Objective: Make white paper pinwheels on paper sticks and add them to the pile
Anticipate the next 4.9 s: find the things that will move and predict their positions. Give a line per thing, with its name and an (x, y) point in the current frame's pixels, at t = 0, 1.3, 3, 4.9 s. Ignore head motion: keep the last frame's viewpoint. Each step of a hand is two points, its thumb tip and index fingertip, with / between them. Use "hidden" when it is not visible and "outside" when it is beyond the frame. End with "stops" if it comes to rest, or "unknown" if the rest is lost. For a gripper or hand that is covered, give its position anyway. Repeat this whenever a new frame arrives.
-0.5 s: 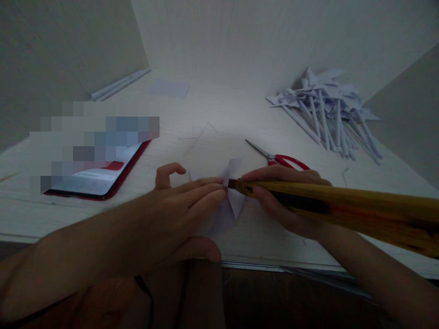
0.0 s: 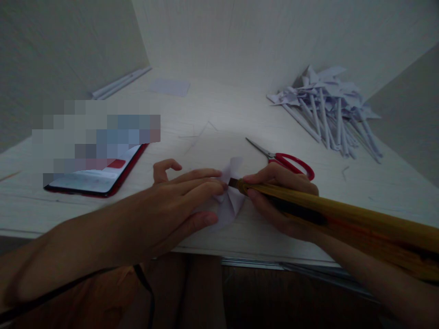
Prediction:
yellow utility knife: (336, 222) (308, 216) (303, 176) (269, 127)
left hand: (196, 211)/(224, 195) (215, 218)/(229, 196) (219, 232)/(232, 195) unknown
right hand: (251, 192)/(249, 187) (248, 199)/(246, 191) (271, 176)/(268, 164) (233, 147)/(239, 171)

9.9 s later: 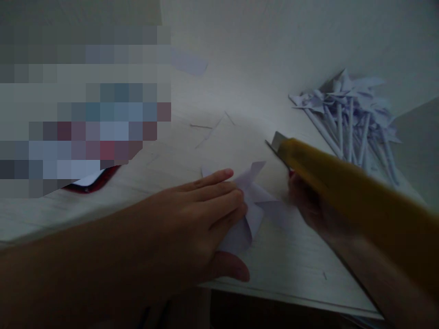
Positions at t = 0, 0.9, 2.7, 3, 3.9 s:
yellow utility knife: (357, 201) (277, 248) hidden hidden (368, 201)
white paper pinwheel head: (249, 203) (241, 217) (253, 202) stops
left hand: (238, 261)/(253, 231) (263, 278)/(262, 212) (258, 267)/(251, 218) (260, 267)/(251, 215) (261, 271)/(257, 216)
right hand: (294, 161)/(308, 192) (250, 194)/(248, 192) unknown

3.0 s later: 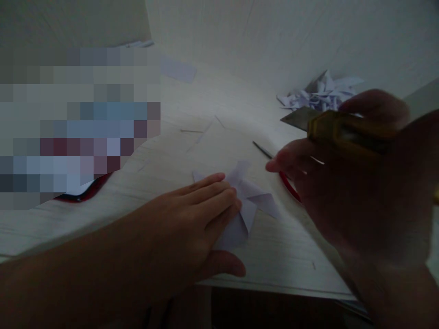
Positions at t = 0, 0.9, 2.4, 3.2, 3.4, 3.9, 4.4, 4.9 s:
yellow utility knife: (367, 142) (337, 193) (337, 230) (340, 237) (340, 236) (341, 236) (344, 213) (354, 212)

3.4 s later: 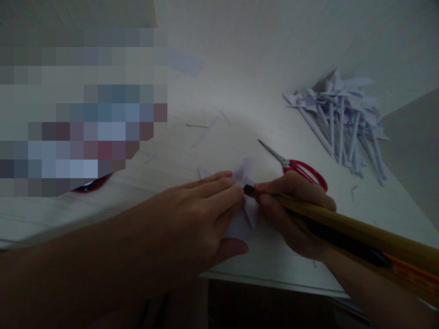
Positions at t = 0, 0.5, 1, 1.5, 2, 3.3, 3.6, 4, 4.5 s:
yellow utility knife: (346, 236) (346, 236) (351, 214) (361, 213) (380, 216) (398, 199) stops
left hand: (249, 237)/(243, 213) (245, 229)/(242, 215) (253, 239)/(246, 215) (253, 247)/(246, 216) (248, 248)/(248, 208) (244, 244)/(249, 220) (243, 242)/(251, 216) (246, 246)/(253, 220) (243, 245)/(255, 221)
right hand: (257, 201)/(255, 197) (258, 202)/(256, 200) (267, 189)/(262, 186) (265, 188)/(262, 185) (264, 190)/(258, 189) (271, 183)/(268, 187) stops

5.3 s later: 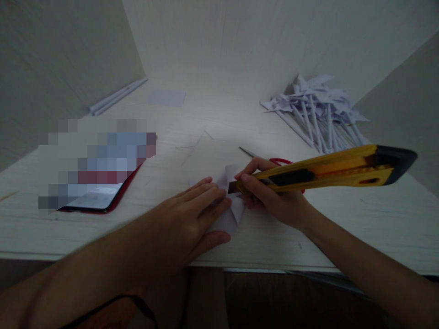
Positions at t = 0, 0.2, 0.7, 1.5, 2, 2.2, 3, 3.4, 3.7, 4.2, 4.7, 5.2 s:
left hand: (226, 235)/(238, 220) (227, 233)/(235, 216) (229, 233)/(234, 210) (230, 233)/(235, 213) (229, 233)/(233, 212) (228, 232)/(234, 213) (232, 235)/(235, 211) (227, 233)/(238, 214) (228, 231)/(236, 213) (220, 229)/(239, 214) unknown

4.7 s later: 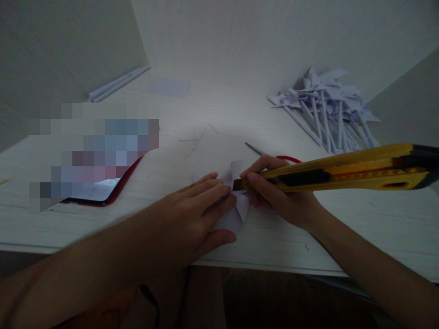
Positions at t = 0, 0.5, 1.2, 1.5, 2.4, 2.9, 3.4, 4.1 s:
yellow utility knife: (340, 171) (339, 177) (370, 199) (343, 196) (334, 194) stops
wooden toothpick: (5, 181) (5, 181) (5, 181) (5, 181) hidden hidden (258, 176) (241, 178)
right hand: (248, 177)/(247, 182) (248, 180)/(246, 183) (317, 157)/(300, 145) (342, 168)/(315, 155) outside outside (260, 174)/(256, 176) (243, 180)/(239, 182)

